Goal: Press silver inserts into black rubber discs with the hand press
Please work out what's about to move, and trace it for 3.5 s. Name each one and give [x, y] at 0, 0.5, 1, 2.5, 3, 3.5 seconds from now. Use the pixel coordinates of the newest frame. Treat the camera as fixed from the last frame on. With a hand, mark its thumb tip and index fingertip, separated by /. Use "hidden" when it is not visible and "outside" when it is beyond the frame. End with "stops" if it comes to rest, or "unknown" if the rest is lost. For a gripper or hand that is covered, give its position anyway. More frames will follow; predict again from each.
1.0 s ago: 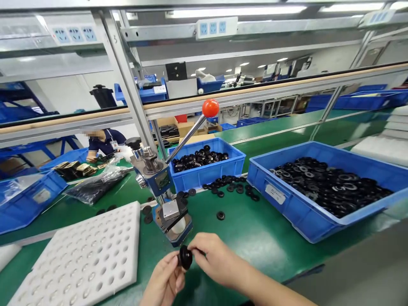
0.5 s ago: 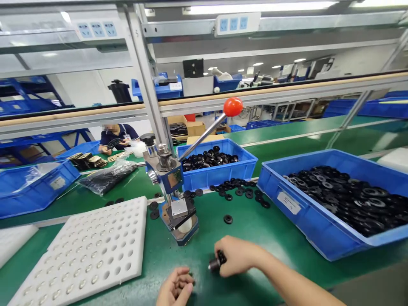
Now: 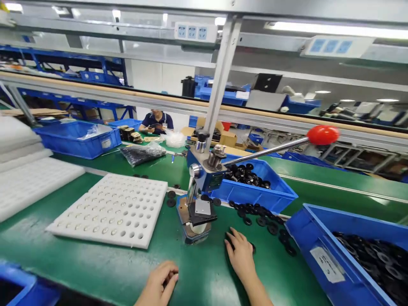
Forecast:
left hand: [179, 271]/[182, 276] [183, 293]/[187, 260] [180, 295]/[187, 262] unknown
right hand: [228, 235]/[228, 231] [238, 252]/[241, 243] [244, 257]/[248, 243] unknown

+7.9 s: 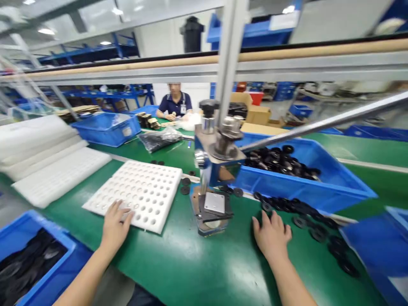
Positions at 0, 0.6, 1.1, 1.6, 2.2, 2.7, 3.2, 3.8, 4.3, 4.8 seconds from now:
silver cylindrical insert: hidden [121, 213] [152, 226] [189, 242] [197, 241] [199, 252] [206, 262] [205, 262] [201, 258] [197, 251]
flat black rubber disc: hidden hidden hidden hidden hidden [248, 224] [221, 257] [210, 253] [209, 254] [206, 250]
small black ring disc: hidden hidden hidden hidden [264, 219] [264, 219] [264, 219] [264, 219] [264, 219] [236, 249]
right hand: [256, 217]/[262, 211] [251, 216]/[255, 209] [252, 216]/[257, 210] [255, 217]/[262, 210] [231, 197]/[233, 189] [251, 217]/[246, 217] [219, 256]/[217, 249] [210, 275]/[209, 251] [218, 281]/[218, 248] [235, 252]/[235, 242]

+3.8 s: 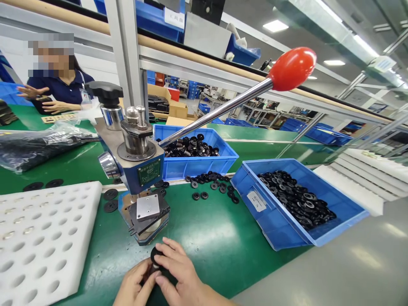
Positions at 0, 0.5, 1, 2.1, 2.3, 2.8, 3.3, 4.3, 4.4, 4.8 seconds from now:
silver cylindrical insert: [155, 267] [150, 267] [144, 264] [143, 269] [138, 275] [138, 273] [142, 271] [148, 269] [153, 269] [153, 266]
flat black rubber disc: [157, 255] [157, 257] [153, 255] [149, 262] [145, 267] [143, 267] [140, 270] [158, 264] [162, 264] [161, 262]
small black ring disc: [196, 196] [196, 196] [181, 232] [152, 260] [147, 267] [145, 266] [142, 270] [160, 263] [164, 264] [165, 258]
left hand: [160, 269]/[162, 265] [158, 265]/[159, 268] [158, 261]/[153, 264] [153, 265]/[149, 262] [150, 271]/[147, 266] [151, 271]/[145, 269] [149, 274]/[144, 268] [156, 270]/[156, 267] stops
right hand: [161, 278]/[155, 256] [169, 276]/[164, 245] [180, 236]/[179, 227] [152, 267]/[152, 247] [143, 275]/[147, 255] [139, 278]/[144, 256] [137, 279]/[139, 260] [164, 253]/[155, 242] [166, 248]/[155, 239] [181, 228]/[168, 228]

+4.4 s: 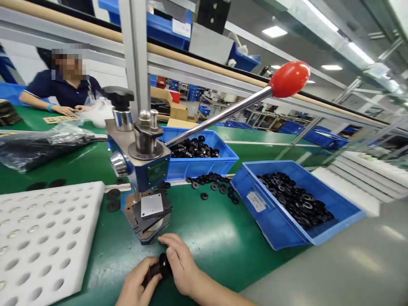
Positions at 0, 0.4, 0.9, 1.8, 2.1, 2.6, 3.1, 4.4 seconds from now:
silver cylindrical insert: [155, 270] [154, 267] [109, 223] [149, 193] [142, 197] [134, 208] hidden [143, 280]
flat black rubber disc: [164, 265] [162, 263] [126, 222] [155, 200] [153, 199] [146, 206] [129, 275] [169, 252]
small black ring disc: [166, 264] [166, 256] [135, 217] hidden hidden hidden [124, 284] [160, 255]
left hand: [158, 272]/[159, 268] [157, 272]/[158, 266] [123, 226]/[118, 217] [160, 196]/[155, 193] [153, 199]/[149, 192] [140, 212]/[138, 201] [135, 280]/[143, 268] [156, 267]/[145, 289]
right hand: [169, 248]/[157, 240] [182, 228]/[169, 229] [178, 231]/[167, 233] [204, 193]/[197, 191] [161, 216]/[162, 196] [154, 211]/[145, 199] [139, 286]/[126, 280] [164, 267]/[169, 244]

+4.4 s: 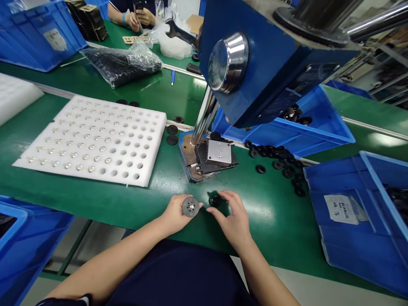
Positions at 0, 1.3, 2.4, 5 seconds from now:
flat black rubber disc: [215, 200] [189, 208] [187, 212] [222, 143]
small black ring disc: [216, 201] [190, 209] [188, 214] hidden
left hand: [202, 204]/[190, 213] [201, 215]/[186, 214] [204, 210]/[185, 215] [231, 146]/[227, 150]
right hand: [208, 208]/[216, 193] [189, 215]/[190, 207] [187, 219]/[189, 214] unknown

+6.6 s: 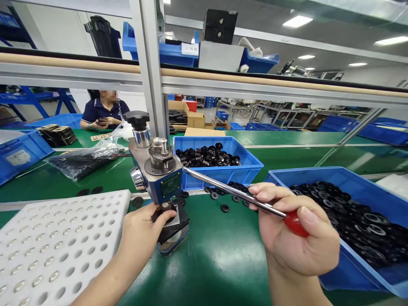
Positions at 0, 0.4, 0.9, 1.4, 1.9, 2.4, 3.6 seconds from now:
press lever with red knob: [245, 197] [237, 201] [232, 206] [233, 204] [225, 205] [223, 204] [221, 204]
right hand: [301, 204]/[280, 208] [283, 219]/[264, 215] [268, 227]/[254, 216] [266, 229]/[255, 214] [258, 226]/[248, 214] [253, 225]/[240, 221] [249, 223]/[238, 225]

